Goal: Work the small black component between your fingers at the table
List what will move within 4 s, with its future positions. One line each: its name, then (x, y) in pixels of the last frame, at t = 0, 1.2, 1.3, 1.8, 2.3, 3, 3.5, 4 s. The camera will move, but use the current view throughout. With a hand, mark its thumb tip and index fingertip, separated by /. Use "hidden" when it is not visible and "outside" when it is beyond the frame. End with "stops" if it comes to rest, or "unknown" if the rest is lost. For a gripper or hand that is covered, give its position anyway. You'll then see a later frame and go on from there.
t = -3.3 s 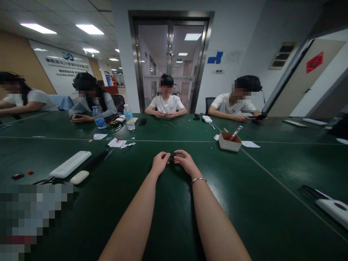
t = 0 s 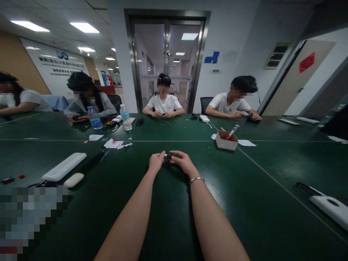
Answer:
left hand: (165, 151)/(163, 161) (168, 154)/(168, 153) stops

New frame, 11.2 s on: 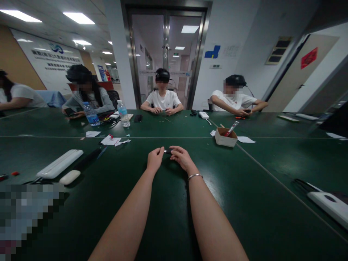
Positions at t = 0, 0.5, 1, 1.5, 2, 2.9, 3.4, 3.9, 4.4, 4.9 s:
left hand: (164, 148)/(164, 156) (165, 149)/(166, 149) stops

